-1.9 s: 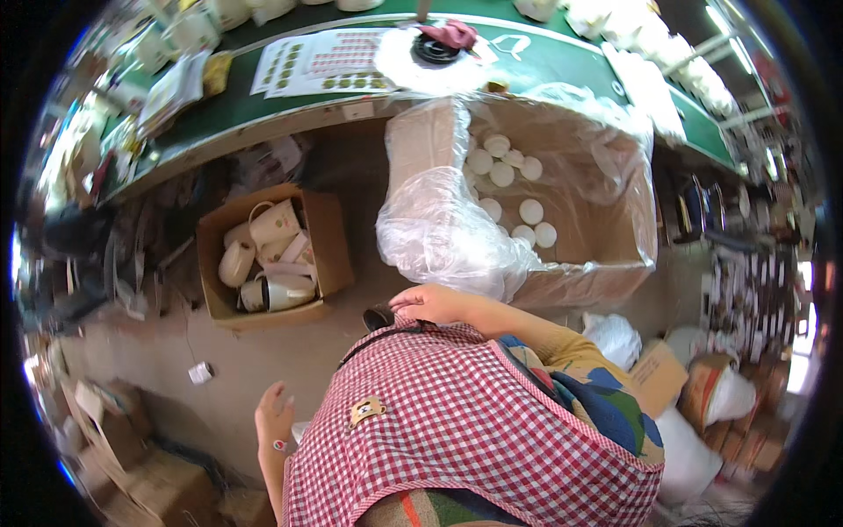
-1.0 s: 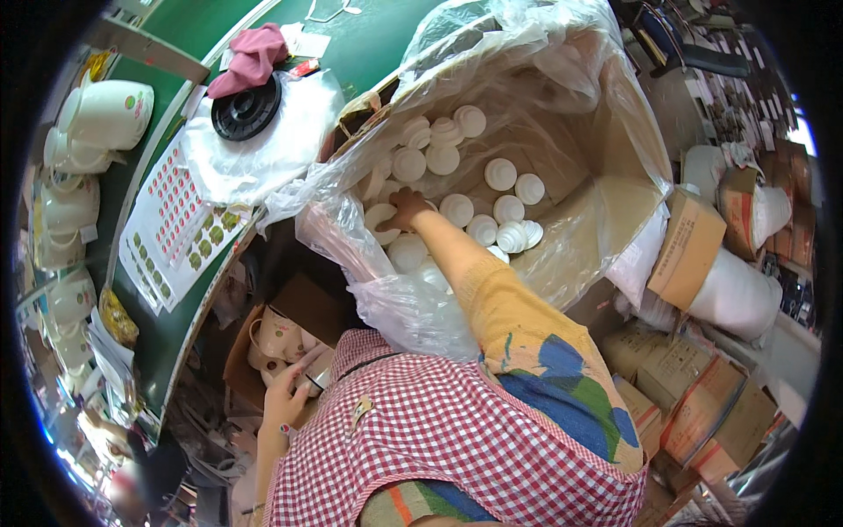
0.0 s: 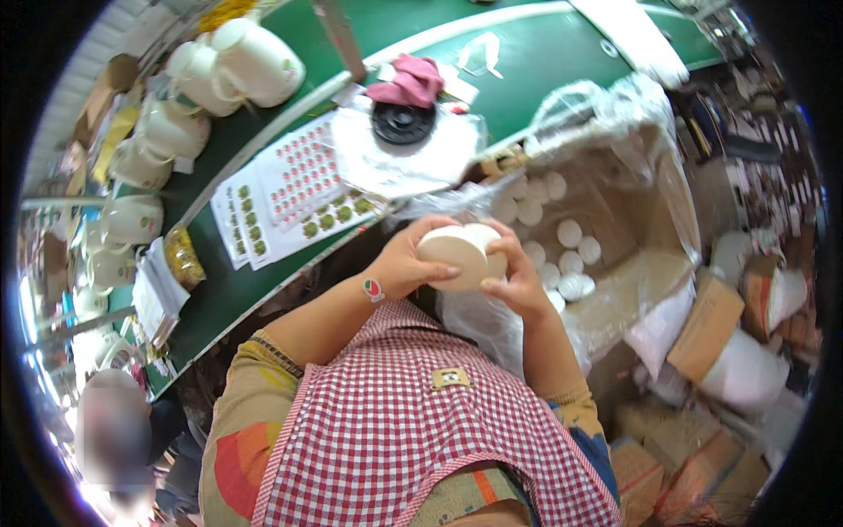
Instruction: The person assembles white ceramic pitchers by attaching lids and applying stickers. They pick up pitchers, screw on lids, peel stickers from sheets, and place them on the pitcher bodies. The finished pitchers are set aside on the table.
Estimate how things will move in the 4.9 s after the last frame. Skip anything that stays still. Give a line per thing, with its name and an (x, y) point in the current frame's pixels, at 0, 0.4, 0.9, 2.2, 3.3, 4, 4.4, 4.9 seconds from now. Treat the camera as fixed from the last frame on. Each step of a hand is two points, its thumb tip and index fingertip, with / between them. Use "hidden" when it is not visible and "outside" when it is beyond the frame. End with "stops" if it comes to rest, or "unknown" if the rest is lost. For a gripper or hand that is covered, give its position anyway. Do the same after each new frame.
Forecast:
round white lid: (448, 256) (227, 167) (115, 151) (109, 154) hidden hidden hidden hidden
round white lid: (486, 253) (423, 207) (123, 115) stops
round white lid: (232, 36) (232, 36) (232, 36) (230, 28) (239, 23) (230, 24) (237, 25) (248, 22)
round red and green sticker: (373, 289) (199, 226) (116, 180) (242, 111) (240, 108) (243, 106) (242, 107) (281, 97)
left hand: (456, 272)/(458, 226) (225, 168)/(223, 150) (108, 150)/(106, 155) (246, 65)/(253, 60) (246, 62)/(255, 60) (250, 59)/(260, 59) (249, 60)/(259, 61) (269, 54)/(277, 64)
right hand: (478, 289)/(486, 254) (428, 219)/(438, 181) (134, 112)/(131, 96) (258, 29)/(230, 24) (241, 5)/outside (248, 31)/(245, 12) (253, 33)/(254, 11) (254, 30)/(258, 10)

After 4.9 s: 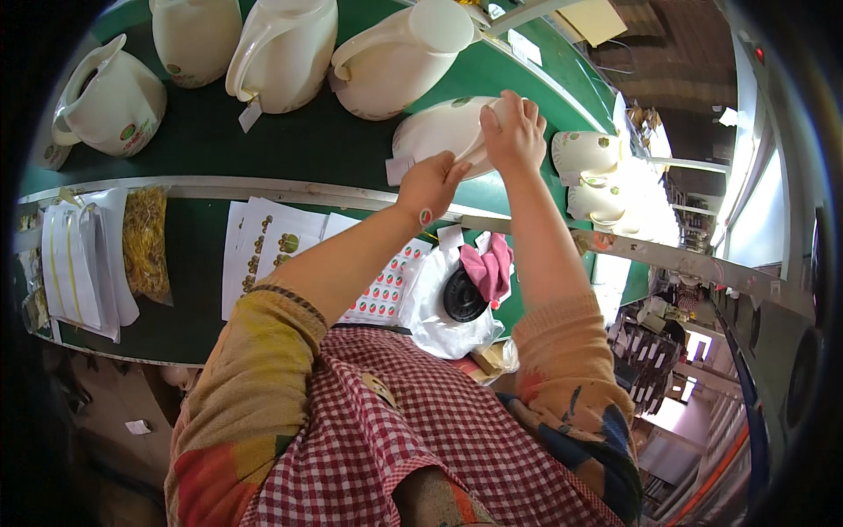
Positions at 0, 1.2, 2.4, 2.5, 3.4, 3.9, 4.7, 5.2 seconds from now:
white ceramic pitcher: (448, 137) (468, 148) stops
white ceramic pitcher: (394, 65) (385, 58) (395, 60) (395, 60) (404, 63) (414, 63) (420, 67) (420, 71)
round white lid: (504, 124) (529, 136) stops
round white lid: (441, 25) (428, 26) (439, 28) (439, 29) (447, 33) (455, 35) (461, 41) (457, 42)
round red and green sticker: (425, 216) (365, 114) (368, 117) stops
left hand: (466, 167)/(450, 169) (416, 70)/(403, 42) (420, 74)/(409, 43) (421, 75)/(409, 44) (422, 77)/(413, 46) (422, 74)/(413, 44) (426, 76)/(416, 46) (428, 78)/(419, 48)
right hand: (482, 113)/(504, 95) (449, 58)/(431, 5) (465, 63)/(441, 12) (470, 63)/(437, 16) (470, 66)/(442, 15) (470, 24)/(489, 6) (466, 62)/(474, 22) (453, 66)/(446, 21)

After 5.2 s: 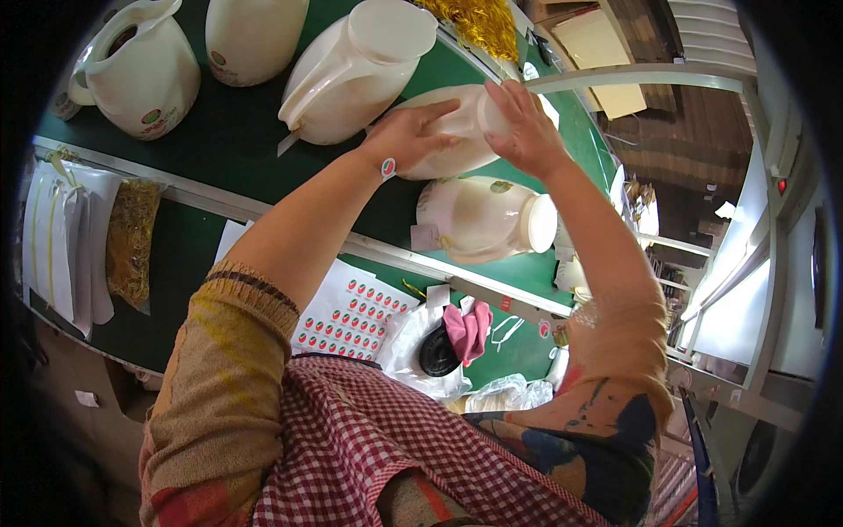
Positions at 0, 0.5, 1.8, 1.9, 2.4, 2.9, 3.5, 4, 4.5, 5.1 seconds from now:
white ceramic pitcher: (450, 132) (450, 139) (420, 140) stops
white ceramic pitcher: (254, 38) (254, 38) (254, 38) (254, 38) (254, 38) (254, 38) (254, 38) (212, 13) outside outside
round white lid: (393, 30) (393, 30) (392, 40) (399, 40) (400, 43) (397, 41) (389, 49) (399, 47) stops
round red and green sticker: (389, 167) (341, 222) (295, 157) (297, 155) (300, 157) (298, 159) (305, 161) (267, 119) (255, 73) (263, 75)
left hand: (457, 142)/(453, 104) (404, 141)/(407, 99) (350, 95)/(341, 59) (352, 95)/(342, 58) (353, 96)/(344, 60) (355, 96)/(343, 59) (362, 102)/(347, 65) (306, 48)/(252, 9) (306, 21)/outside (309, 25)/outside
right hand: (484, 134)/(489, 84) (462, 71)/(497, 43) (373, 41)/(409, 10) (386, 24)/(423, 12) (416, 9)/(442, 5) (387, 61)/(411, 17) (379, 65)/(384, 17) outside outside outside

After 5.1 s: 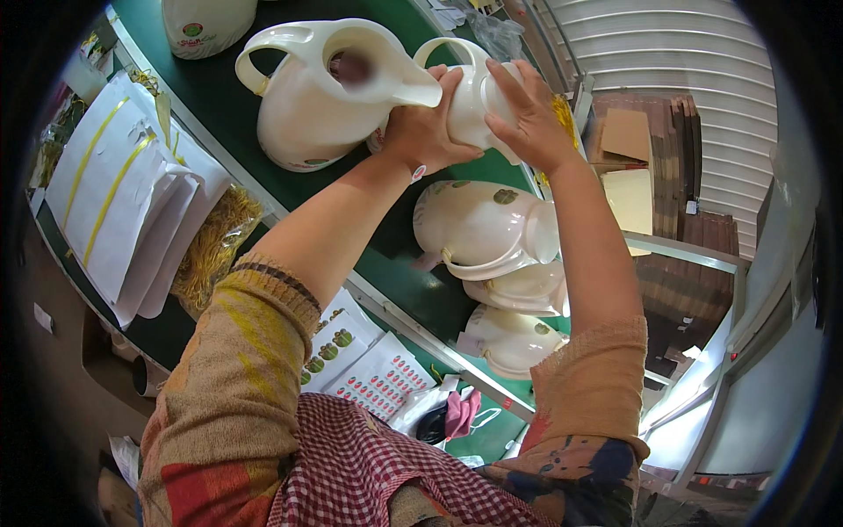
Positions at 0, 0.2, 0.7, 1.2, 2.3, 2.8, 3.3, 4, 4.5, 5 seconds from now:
white ceramic pitcher: (461, 107) (463, 109) (466, 113) (466, 115) (466, 119) (467, 121) (469, 123) stops
round white lid: (504, 95) (507, 98) (511, 105) (512, 106) (514, 109) (514, 108) (513, 111) stops
right hand: (489, 121)/(486, 68) (493, 128)/(482, 80) (512, 142)/(478, 103) (508, 144)/(488, 83) (514, 149)/(484, 94) (500, 138)/(513, 71) (530, 138)/(485, 111) (507, 140)/(513, 79) (513, 145)/(503, 92) (532, 107)/(547, 91)

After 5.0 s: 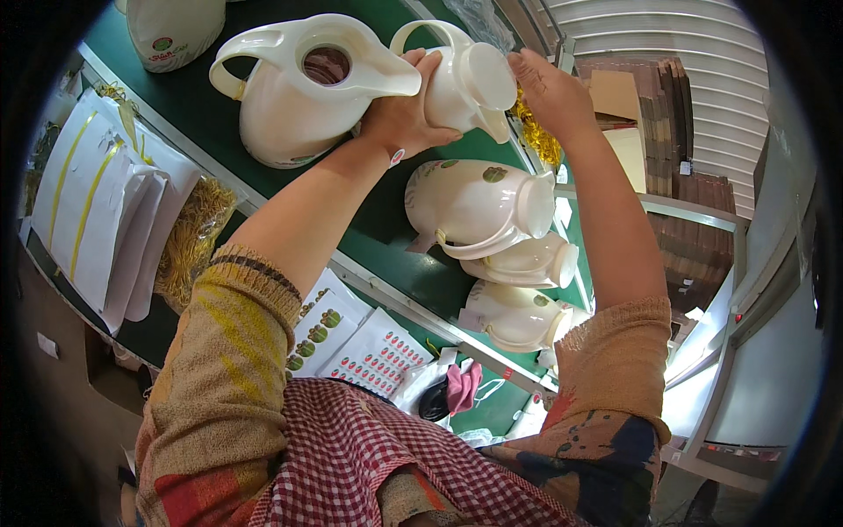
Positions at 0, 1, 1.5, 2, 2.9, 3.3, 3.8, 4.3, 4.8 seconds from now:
white ceramic pitcher: (515, 315) (515, 315) (515, 315) (515, 315) (515, 315) (515, 315) (533, 346) (461, 395) (445, 416)
white ceramic pitcher: (445, 91) (447, 94) (443, 93) (435, 93) (449, 137) stops
round white lid: (489, 76) (489, 81) (479, 77) (481, 82) (505, 101) stops
round white lid: hidden hidden hidden hidden (559, 327) (559, 327) (556, 339) (538, 400) (488, 391)
round red and green sticker: (396, 157) (398, 161) (397, 161) (401, 164) (455, 393) (469, 400) (443, 424) (444, 429) (415, 422)
left hand: (453, 132)/(438, 54) (455, 136)/(442, 60) (454, 137)/(442, 60) (456, 139)/(439, 66) (459, 343)/(467, 321) (470, 347)/(478, 328) (484, 331)/(487, 323) (483, 370)/(477, 359) (457, 364)/(449, 351)
right hand: (504, 64)/(522, 49) (471, 103)/(488, 49) (455, 88)/(481, 44) (450, 72)/(481, 46) (455, 398)/(459, 389) (470, 402)/(474, 400) (442, 428)/(443, 425) (443, 437)/(442, 433) (422, 421)/(418, 418)

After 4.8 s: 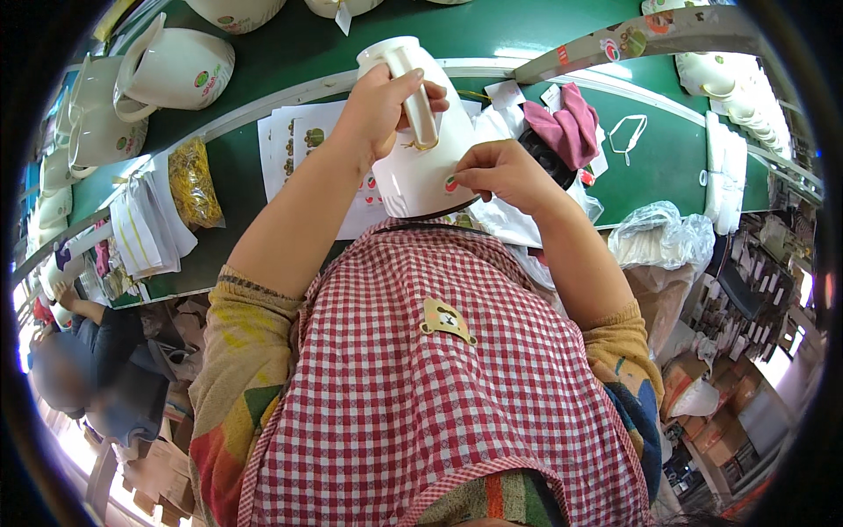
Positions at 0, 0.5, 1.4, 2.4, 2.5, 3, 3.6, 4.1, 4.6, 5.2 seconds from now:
white ceramic pitcher: (421, 138) (421, 130) (422, 122) (715, 136) (708, 121) (635, 12) (633, 3) stops
round white lid: (389, 51) (394, 44) (398, 39) (752, 112) (743, 94) (682, 4) outside outside hidden hidden
round red and green sticker: (450, 184) (451, 165) (448, 166) hidden hidden hidden hidden hidden hidden hidden
sheet of red stickers: (367, 195) (367, 195) (367, 195) (367, 195) (367, 195) (367, 195) (416, 144) (407, 144) (421, 144) (426, 142)
left hand: (421, 73)/(422, 71) (453, 66)/(450, 66) (458, 69)/(450, 67) (447, 138)/(450, 124) (423, 123)/(423, 112) (340, 161)/(326, 147) (383, 134)/(375, 132) (371, 118)/(371, 114) (392, 139)/(394, 127) (399, 146)/(400, 135)
right hand: (457, 178)/(456, 179) (456, 161)/(452, 155) (460, 152)/(475, 121) (691, 175)/(687, 163) (695, 154)/(692, 144) (652, 25)/(646, 21) (415, 152)/(415, 122) (421, 150)/(425, 119) (410, 143)/(416, 122) (422, 140)/(421, 135)

